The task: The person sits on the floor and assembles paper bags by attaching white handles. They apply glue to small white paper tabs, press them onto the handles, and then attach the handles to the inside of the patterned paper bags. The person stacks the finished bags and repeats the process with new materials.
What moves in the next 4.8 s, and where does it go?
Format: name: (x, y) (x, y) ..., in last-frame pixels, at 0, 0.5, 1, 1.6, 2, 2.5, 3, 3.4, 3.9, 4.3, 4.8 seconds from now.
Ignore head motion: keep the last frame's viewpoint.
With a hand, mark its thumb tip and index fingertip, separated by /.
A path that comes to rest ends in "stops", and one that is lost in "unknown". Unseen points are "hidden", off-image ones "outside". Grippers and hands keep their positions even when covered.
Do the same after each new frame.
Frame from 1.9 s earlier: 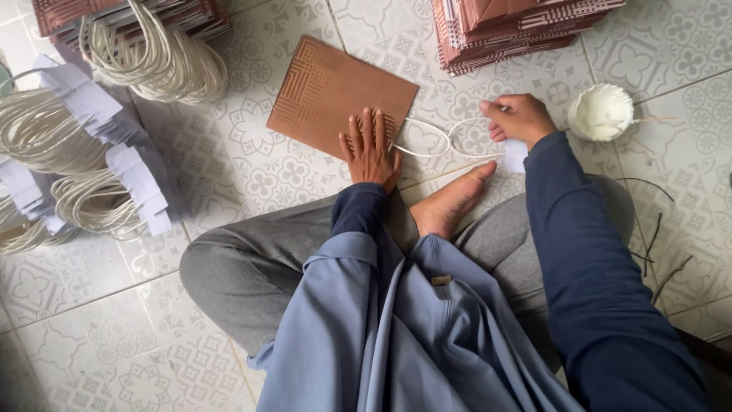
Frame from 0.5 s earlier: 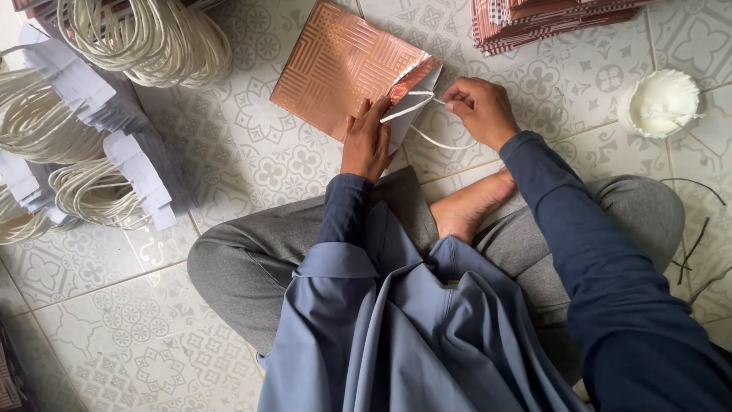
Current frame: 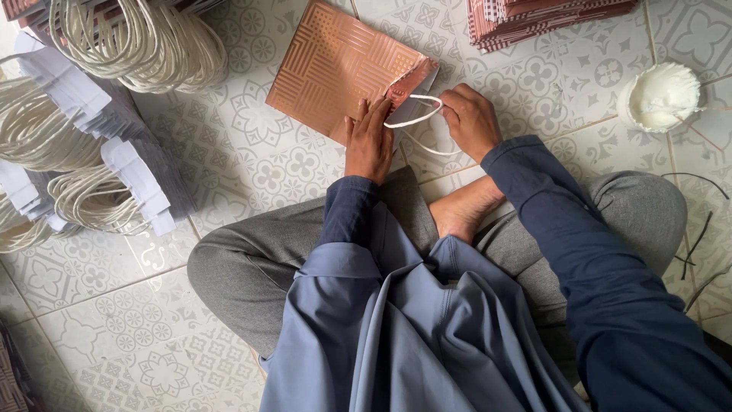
white cord handle with paper tab: (428, 127) (428, 129) (428, 130) (432, 127) (437, 126) (437, 121) (436, 130) (440, 126) (439, 125) (445, 132) (432, 142)
left hand: (385, 130)/(390, 100) (388, 130)/(391, 100) (394, 132)/(393, 102) (395, 94)/(398, 60) (421, 66)/(416, 32) (417, 66)/(414, 30) (421, 72)/(416, 36) (446, 56)/(447, 19) (418, 42)/(418, 7) (427, 106)/(418, 71) (383, 154)/(337, 141)
right hand: (442, 107)/(438, 106) (442, 108)/(436, 108) (441, 108)/(435, 109) (449, 108)/(448, 115) (441, 102)/(435, 100) (462, 91)/(443, 100) (443, 111)/(441, 109) (443, 108)/(446, 104) (443, 109)/(444, 103) (444, 101)/(444, 84) (415, 81)/(420, 56)

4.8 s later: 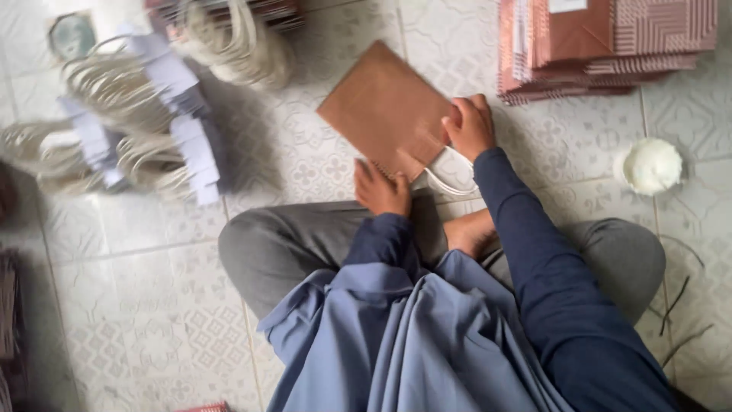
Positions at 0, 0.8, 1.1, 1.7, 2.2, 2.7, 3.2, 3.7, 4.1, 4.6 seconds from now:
copper patterned paper bag: (389, 114) outside outside stops
white cord handle with paper tab: (451, 173) (374, 40) (367, 45) (360, 32) stops
pink-copper patterned paper bag with barcode: hidden outside outside outside (609, 11) (624, 10) (387, 121) (393, 119) stops
left hand: (405, 176)/(368, 157) (327, 12)/(323, 3) (329, 14)/(317, 13) (508, 27)/outside (541, 39)/(526, 5) (519, 24)/outside (331, 152)/(323, 132) (199, 154)/(179, 141) (152, 172)/(127, 162) (122, 162)/(124, 165)
right hand: (444, 119)/(452, 100) outside (390, 10)/outside outside (692, 26)/(728, 4) unknown

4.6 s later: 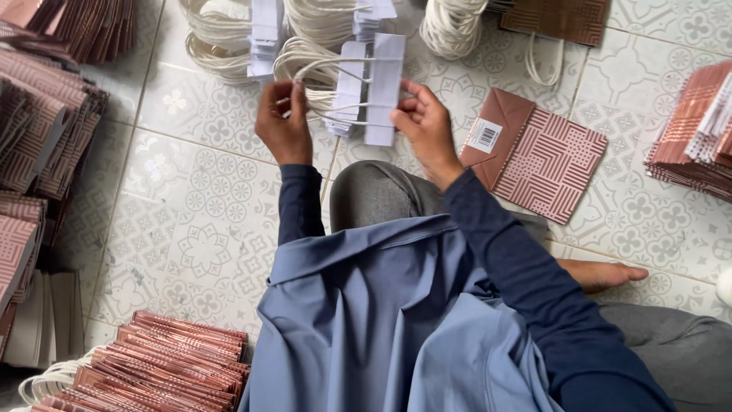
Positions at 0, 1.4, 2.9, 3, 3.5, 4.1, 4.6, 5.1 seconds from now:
white cord handle with paper tab: (352, 80) (671, 232) (664, 238) (664, 238) (662, 237) (664, 238) (665, 239) (681, 226)
white cord handle with paper tab: (352, 103) (646, 249) (656, 248) (657, 248) (660, 247) (671, 249) (680, 251) outside
left hand: (298, 82)/(298, 86) (629, 243)/(661, 226) (635, 252)/(666, 220) (635, 253)/(665, 221) (634, 253)/(662, 221) (635, 254)/(662, 222) (634, 254)/(660, 224) (643, 236)/(675, 205)
right hand: (393, 112)/(400, 84) outside outside outside outside outside outside outside

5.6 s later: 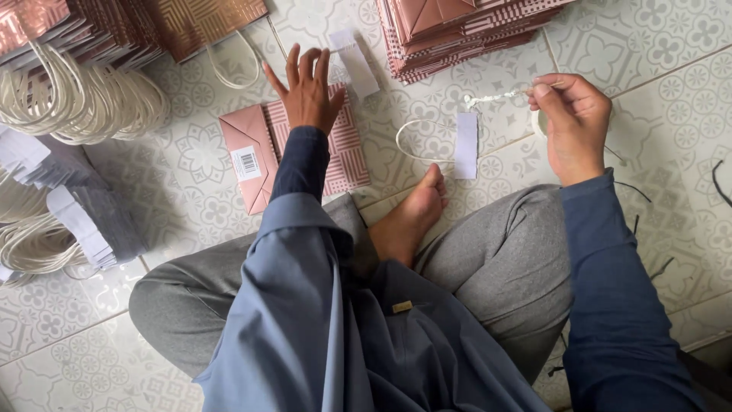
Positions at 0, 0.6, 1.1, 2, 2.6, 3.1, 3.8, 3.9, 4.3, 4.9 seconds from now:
white cord handle with paper tab: (439, 143) (445, 142) (430, 97) (420, 130) (419, 135) (420, 138) (428, 139) stops
thin glue applicator stick: (507, 95) (482, 135) (548, 85) (448, 110) (450, 125) (450, 169) (608, 126) (611, 126) (612, 122) (623, 118)
left hand: (343, 93)/(328, 53) (435, 165)/(443, 124) (409, 110)/(417, 113) (426, 150)/(421, 112) stops
right hand: (539, 86)/(539, 83) (497, 118)/(493, 110) (596, 78)/(600, 76) (458, 115)/(450, 116) (458, 115)/(453, 113) (469, 161)/(452, 168) (627, 127)/(662, 121) (629, 124)/(654, 127) (663, 125)/(651, 108) (658, 114)/(656, 111)

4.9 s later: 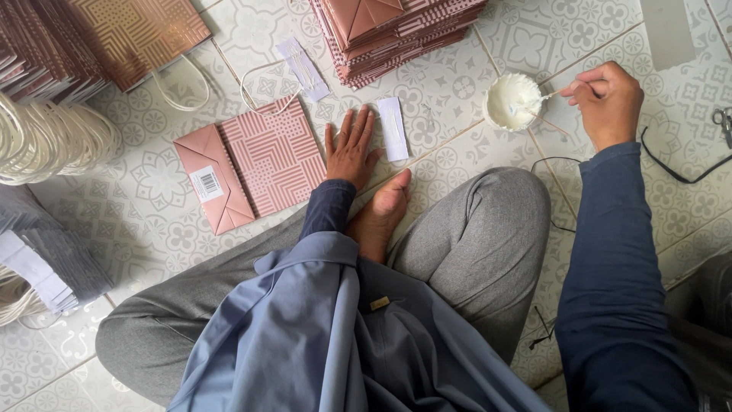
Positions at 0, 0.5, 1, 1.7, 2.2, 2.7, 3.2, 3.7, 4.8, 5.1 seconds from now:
pink-copper patterned paper bag with barcode: (250, 164) (250, 164) (250, 164) (250, 164) (254, 159) (231, 159) (222, 156) (223, 150) stops
white cord handle with paper tab: (376, 132) (376, 132) (372, 125) (357, 139) (374, 115) (330, 166) (308, 145) (312, 157) stops
left hand: (380, 150)/(371, 113) (380, 150)/(372, 113) (381, 143)/(363, 114) (354, 154)/(368, 131) (335, 154)/(278, 129) (282, 164)/(256, 126) (266, 165)/(250, 127) (266, 161)/(252, 125) (278, 162)/(266, 132) (285, 163)/(271, 133)
right hand: (583, 87)/(580, 85) (586, 88)/(584, 80) (598, 78)/(597, 74) (470, 119)/(468, 106) (378, 117)/(382, 110) (334, 155)/(328, 144) (319, 126)/(314, 124) (331, 136)/(311, 139) stops

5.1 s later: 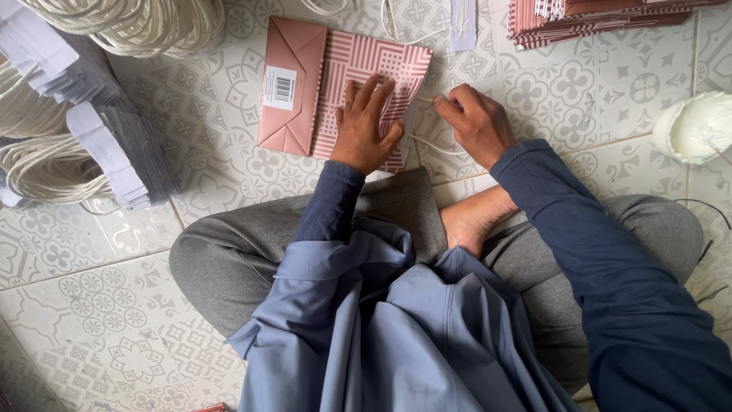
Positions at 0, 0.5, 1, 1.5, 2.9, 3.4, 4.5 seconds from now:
pink-copper patterned paper bag with barcode: (342, 93) (343, 92) (345, 94) (342, 88) (358, 107) (371, 109) (388, 86)
white cord handle with paper tab: (433, 19) (433, 19) (433, 19) (425, 13) (480, 164) (644, 139) (464, 115)
white cord handle with paper tab: (430, 126) (436, 125) (449, 124) (448, 126) (457, 181) (469, 138) (460, 98)
left hand: (398, 125)/(394, 83) (415, 128)/(409, 97) (416, 114)/(428, 72) (426, 111)/(426, 70) (371, 113)/(390, 113) (432, 166)/(433, 111) (427, 119)/(428, 84)
right hand: (460, 102)/(439, 102) (465, 104)/(439, 103) (453, 99)/(442, 83) outside (484, 185)/(487, 178) (618, 150)/(610, 126) (479, 87)/(471, 82)

